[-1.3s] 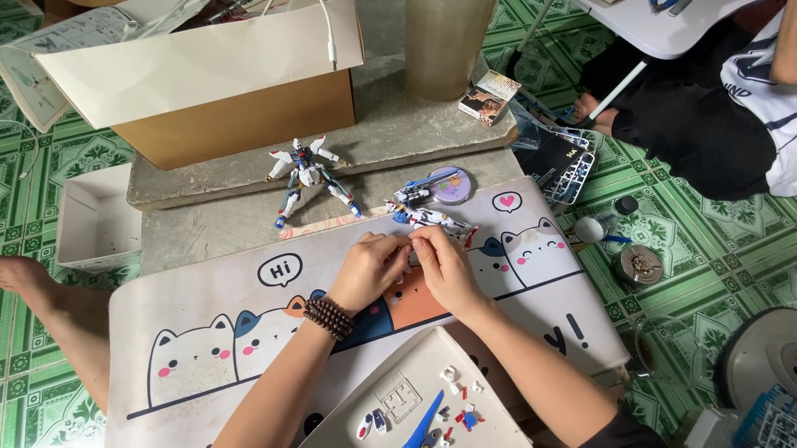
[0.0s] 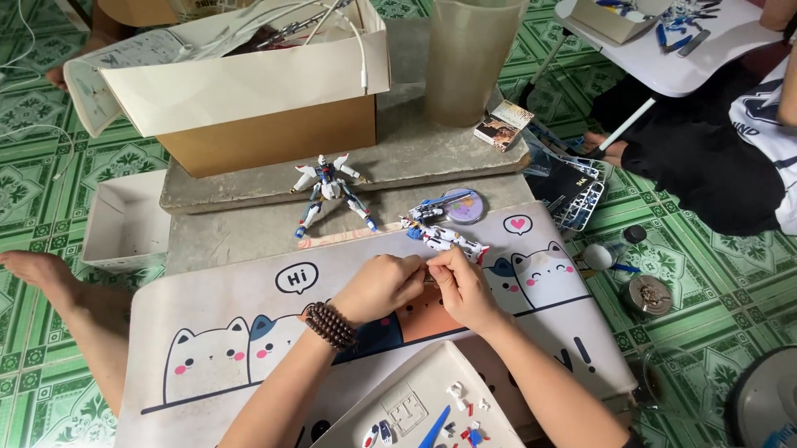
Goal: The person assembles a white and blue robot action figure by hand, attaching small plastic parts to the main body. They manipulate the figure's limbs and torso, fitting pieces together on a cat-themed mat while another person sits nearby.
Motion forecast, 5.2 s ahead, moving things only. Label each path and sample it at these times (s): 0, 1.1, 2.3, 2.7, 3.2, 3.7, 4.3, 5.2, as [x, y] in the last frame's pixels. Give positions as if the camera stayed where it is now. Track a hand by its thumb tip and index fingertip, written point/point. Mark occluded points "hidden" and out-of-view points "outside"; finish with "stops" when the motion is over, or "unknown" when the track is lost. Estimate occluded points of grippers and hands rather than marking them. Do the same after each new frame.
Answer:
small white and grey plastic model part: [426, 266] [430, 274] [426, 274] [424, 270] [428, 270] [432, 264] [427, 263] [412, 256]
left hand: [427, 272]/[405, 287] [428, 279]/[413, 284] [422, 284]/[419, 289] [422, 280]/[421, 282] [426, 280]/[423, 270] [421, 271]/[425, 264] [418, 262]/[414, 260] [410, 262]/[420, 267]
right hand: [434, 265]/[429, 268] [433, 266]/[430, 265] [437, 267]/[425, 271] [434, 268]/[426, 265] [437, 268]/[430, 263] [439, 266]/[435, 260] [430, 268]/[426, 256] [427, 273]/[408, 253]

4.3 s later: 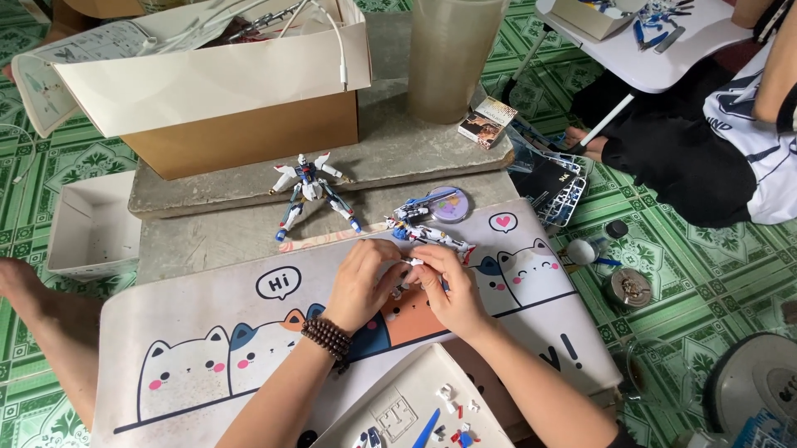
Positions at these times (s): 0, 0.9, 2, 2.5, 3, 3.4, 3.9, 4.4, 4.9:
small white and grey plastic model part: [413, 261] [398, 254] stops
left hand: [405, 260]/[401, 259] [396, 260]/[406, 265] [396, 265]/[407, 274] [394, 267]/[405, 267] [397, 266]/[408, 265] [395, 263]/[409, 270] [399, 267]/[410, 264] [397, 266]/[411, 266] [391, 266]/[409, 274]
right hand: [417, 266]/[413, 254] [413, 271]/[395, 251] [411, 270]/[395, 246] [414, 275]/[404, 248] [415, 269]/[404, 246] [410, 266]/[394, 251] stops

